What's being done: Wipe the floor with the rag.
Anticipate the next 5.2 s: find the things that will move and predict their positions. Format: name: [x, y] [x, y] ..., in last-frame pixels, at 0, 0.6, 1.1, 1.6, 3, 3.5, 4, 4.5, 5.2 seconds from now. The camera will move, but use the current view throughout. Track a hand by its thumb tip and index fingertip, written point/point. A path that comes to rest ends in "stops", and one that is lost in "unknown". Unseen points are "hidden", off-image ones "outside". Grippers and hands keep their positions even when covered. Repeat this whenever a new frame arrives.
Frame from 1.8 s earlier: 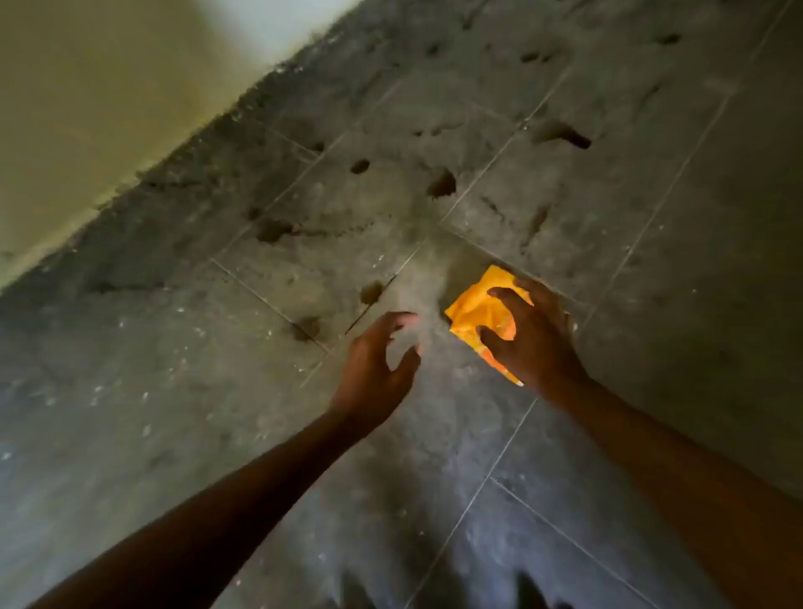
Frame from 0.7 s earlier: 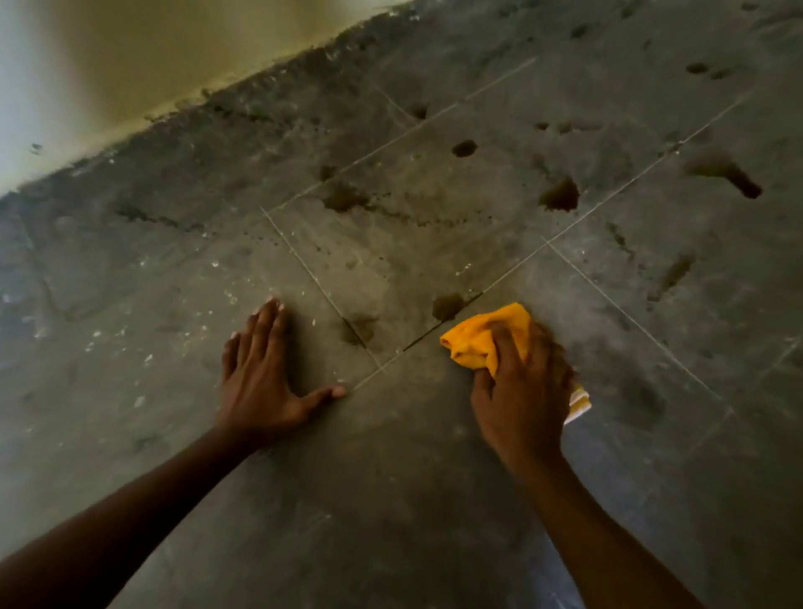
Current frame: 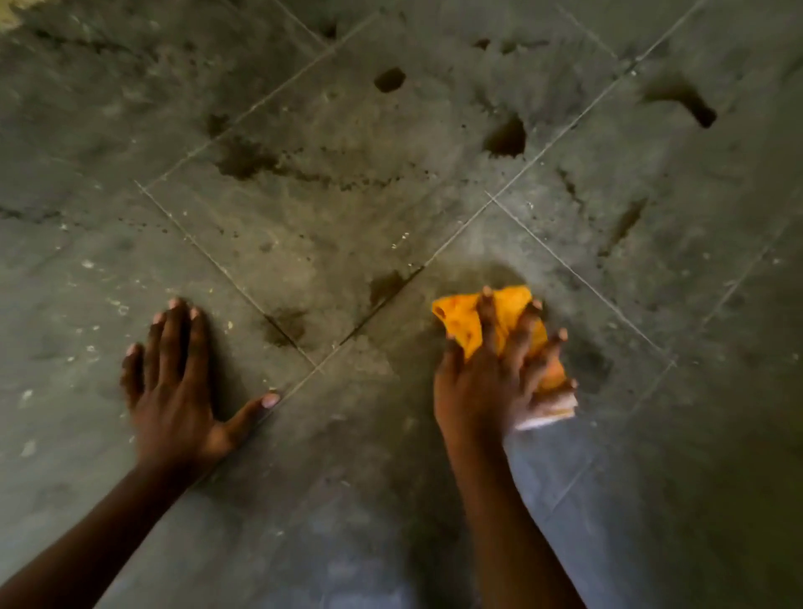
orange rag: [504, 344] [356, 317] [334, 355] [319, 377] [328, 416] [263, 327] [176, 242] [52, 187] [44, 157]
left hand: [274, 393]/[199, 317] [269, 397]/[195, 314] [219, 385]/[187, 308] [188, 376]/[157, 310] [190, 377]/[165, 312] [12, 309]/outside outside outside outside
right hand: [450, 347]/[490, 299] [308, 344]/[321, 293] [295, 395]/[294, 344] [277, 420]/[278, 369] [279, 464]/[286, 406] [228, 361]/[234, 315] [132, 267]/[132, 224] [6, 224]/[2, 181] [25, 195]/[6, 151]

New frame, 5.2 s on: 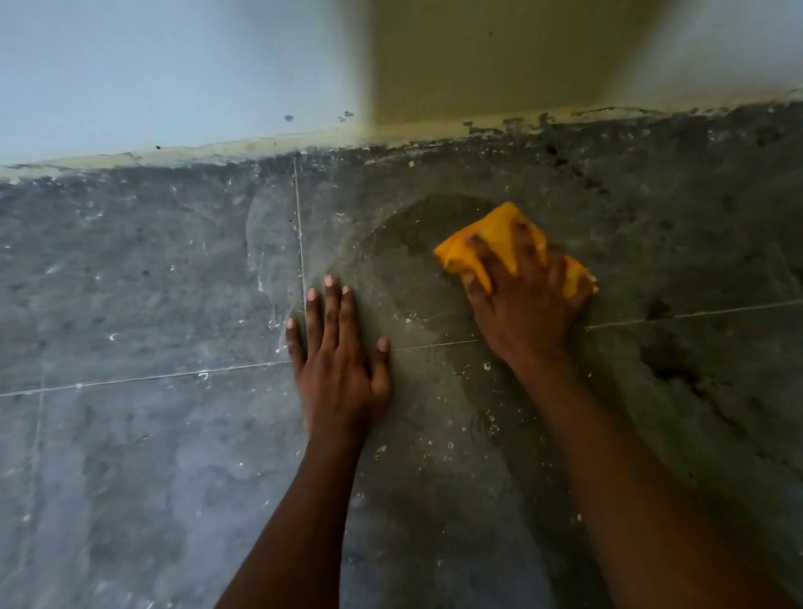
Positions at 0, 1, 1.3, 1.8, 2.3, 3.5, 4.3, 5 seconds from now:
orange rag: [511, 257] [582, 231] [595, 273] [605, 195] [650, 173] [678, 260] [658, 347] [756, 388]
left hand: [380, 337]/[340, 287] [383, 338]/[360, 287] [503, 294]/[485, 239] [507, 290]/[485, 236] [505, 291]/[483, 237] [508, 289]/[485, 236] [516, 313]/[504, 260] [589, 393]/[586, 339]
right hand: [472, 274]/[483, 233] [537, 227]/[553, 198] [555, 285]/[564, 245] [570, 214]/[576, 180] [609, 167]/[630, 140] [637, 278]/[645, 240] [613, 374]/[614, 329] [692, 373]/[725, 340]

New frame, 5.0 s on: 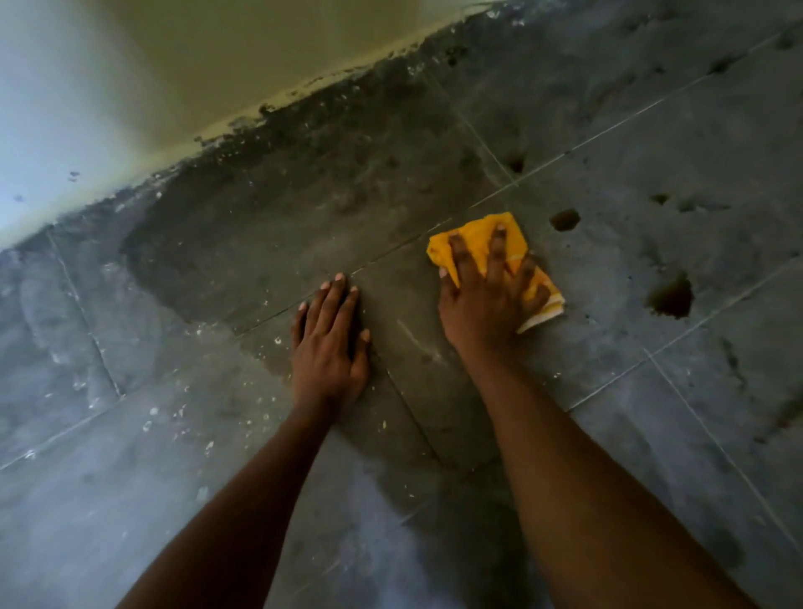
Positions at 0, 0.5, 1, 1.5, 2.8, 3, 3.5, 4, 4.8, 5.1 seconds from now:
orange rag: [492, 269] [491, 303] [527, 337] [565, 415] [735, 466] outside outside [796, 421] [693, 382] [662, 291]
left hand: [363, 329]/[349, 286] [363, 331]/[350, 287] [368, 333]/[351, 287] [491, 345]/[487, 300] [550, 339]/[523, 280] [550, 339]/[523, 279] [549, 339]/[525, 281] [556, 338]/[529, 278] [530, 296]/[499, 244] [518, 291]/[499, 244]
right hand: [446, 277]/[460, 240] [447, 312]/[461, 275] [480, 351]/[492, 313] [520, 439]/[532, 392] [671, 459]/[720, 431] [782, 496]/outside outside [732, 394]/[783, 374] [638, 390]/[671, 356] [615, 296]/[640, 261]

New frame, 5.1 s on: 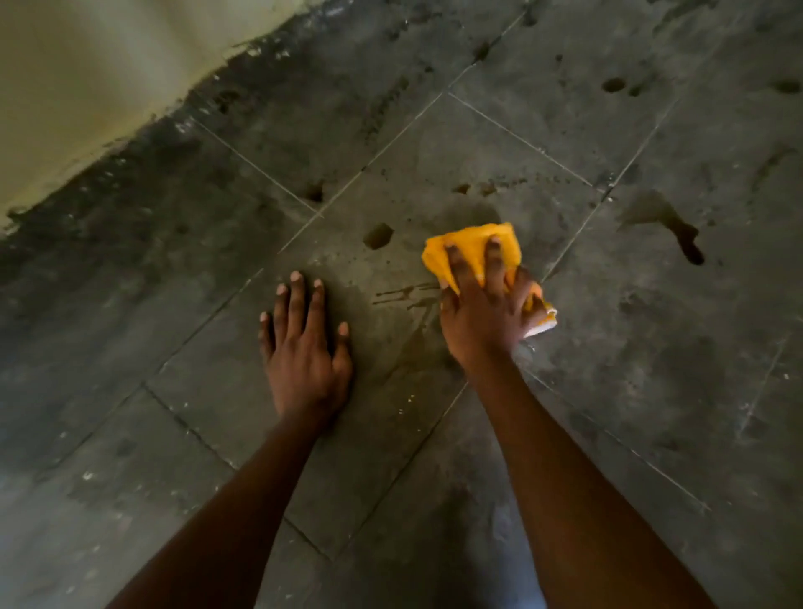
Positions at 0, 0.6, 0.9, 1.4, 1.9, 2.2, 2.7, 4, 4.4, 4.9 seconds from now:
orange rag: [484, 276] [446, 317] [395, 335] [382, 364] [418, 371] [453, 301] [376, 277] [354, 218] [332, 202] [289, 185]
left hand: [342, 324]/[312, 281] [335, 327]/[314, 282] [306, 332]/[308, 287] [309, 334]/[308, 289] [305, 332]/[306, 286] [303, 328]/[293, 285] [275, 293]/[257, 253] [272, 294]/[262, 256] [253, 285]/[226, 243] [197, 256]/[140, 227]
right hand: [447, 294]/[457, 254] [434, 330]/[416, 305] [373, 353]/[364, 336] [351, 402]/[346, 359] [394, 416]/[389, 367] [405, 311]/[422, 270] [334, 298]/[341, 255] [316, 245]/[319, 203] [299, 231]/[298, 185] [247, 208]/[251, 167]

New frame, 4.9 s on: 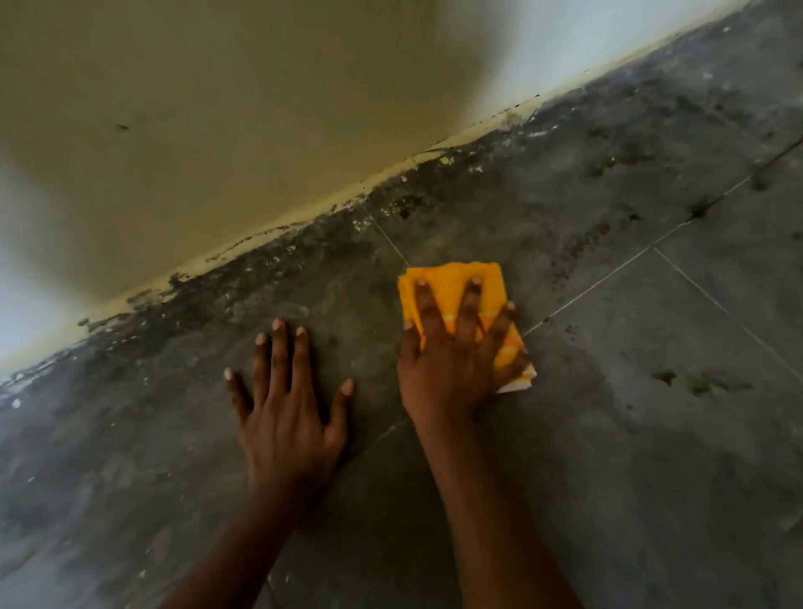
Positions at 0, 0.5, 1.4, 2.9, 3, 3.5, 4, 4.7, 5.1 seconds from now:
orange rag: [462, 320] [377, 289] [418, 199] [510, 149] [482, 181] [470, 191] [517, 206] [645, 217] [710, 280]
left hand: [346, 383]/[295, 331] [326, 381]/[296, 332] [339, 305]/[316, 258] [445, 220]/[431, 183] [445, 221]/[426, 185] [443, 218]/[394, 182] [445, 216]/[398, 179] [449, 228]/[422, 191] [544, 308]/[528, 259]
right hand: [408, 333]/[426, 291] [354, 333]/[338, 287] [375, 222]/[380, 179] [472, 166]/[479, 133] [458, 209]/[452, 174] [468, 222]/[448, 193] [504, 240]/[498, 200] [606, 232]/[610, 202] [665, 298]/[673, 260]

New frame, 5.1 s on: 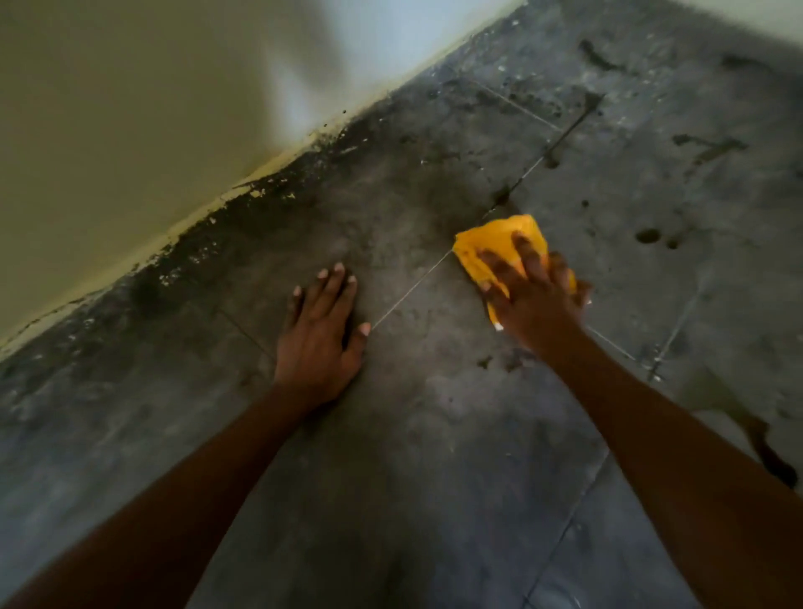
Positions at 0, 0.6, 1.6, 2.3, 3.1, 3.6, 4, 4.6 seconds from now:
orange rag: [514, 264] [530, 330] [766, 449] outside [759, 454] [793, 455] outside [786, 512]
left hand: [363, 325]/[349, 277] [420, 409]/[388, 347] [604, 421]/[556, 351] [618, 385]/[591, 339] [623, 378]/[599, 332] [633, 381]/[606, 333] [635, 385]/[607, 335] [648, 392]/[605, 339]
right hand: [483, 288]/[482, 250] [497, 369]/[489, 330] [709, 473]/[701, 423] [786, 480]/[788, 432] [755, 522]/[735, 463] [781, 519]/[767, 468] [767, 441]/[761, 394] [783, 579]/[764, 521]

